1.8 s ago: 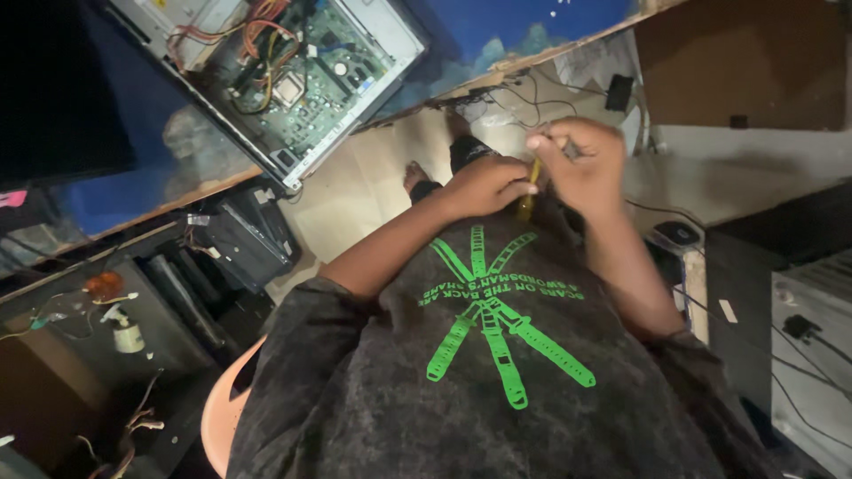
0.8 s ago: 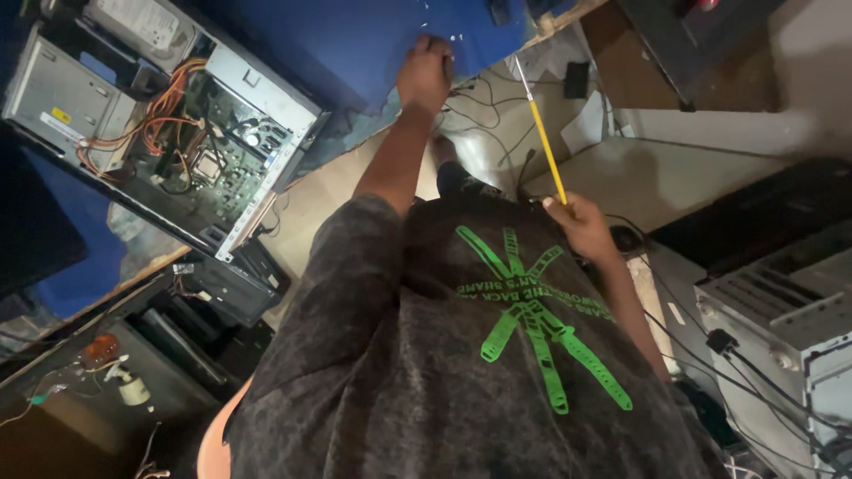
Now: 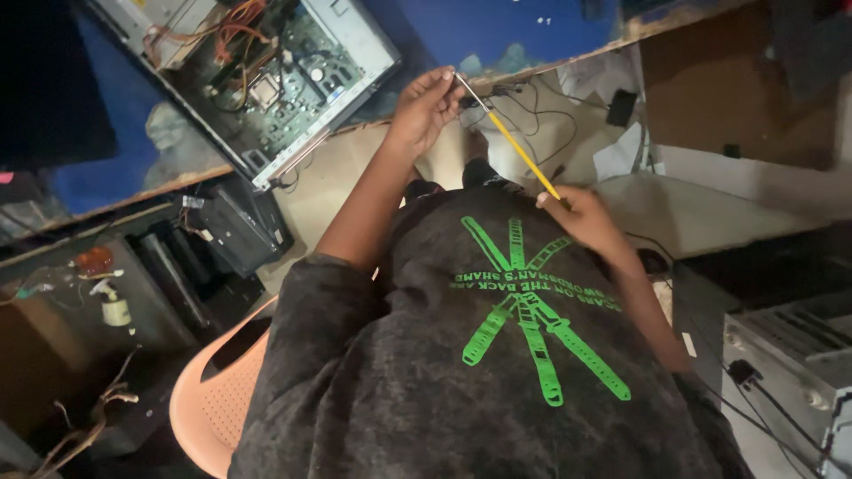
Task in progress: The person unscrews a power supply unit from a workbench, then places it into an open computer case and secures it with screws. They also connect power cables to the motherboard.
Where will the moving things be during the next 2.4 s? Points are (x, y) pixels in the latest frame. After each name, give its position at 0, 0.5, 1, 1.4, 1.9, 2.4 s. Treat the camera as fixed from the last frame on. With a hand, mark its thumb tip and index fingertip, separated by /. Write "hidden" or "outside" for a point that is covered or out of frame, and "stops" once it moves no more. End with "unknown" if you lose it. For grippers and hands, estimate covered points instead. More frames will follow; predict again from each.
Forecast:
long yellow screwdriver: (516, 146) (487, 166) (458, 188) (442, 163) (433, 148) (433, 142)
small silver screw: (454, 73) (426, 102) (404, 119) (403, 92) (388, 79) (389, 74)
left hand: (447, 72)/(455, 68) (420, 99)/(428, 98) (402, 112)/(409, 111) (407, 93)/(407, 78) (400, 90)/(390, 63) (402, 90)/(391, 60)
right hand: (541, 200)/(541, 203) (508, 221)/(515, 223) (483, 240)/(480, 237) (464, 216)/(456, 216) (456, 200)/(452, 202) (457, 197)/(451, 196)

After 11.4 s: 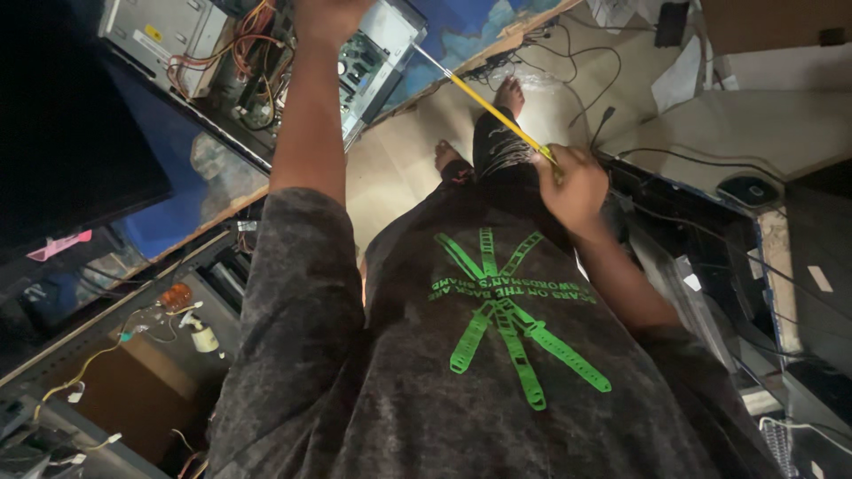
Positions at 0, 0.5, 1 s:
long yellow screwdriver: (495, 113) (489, 112) (474, 131)
right hand: (537, 158)/(536, 165) (527, 155)/(536, 165) (520, 162)/(512, 187)

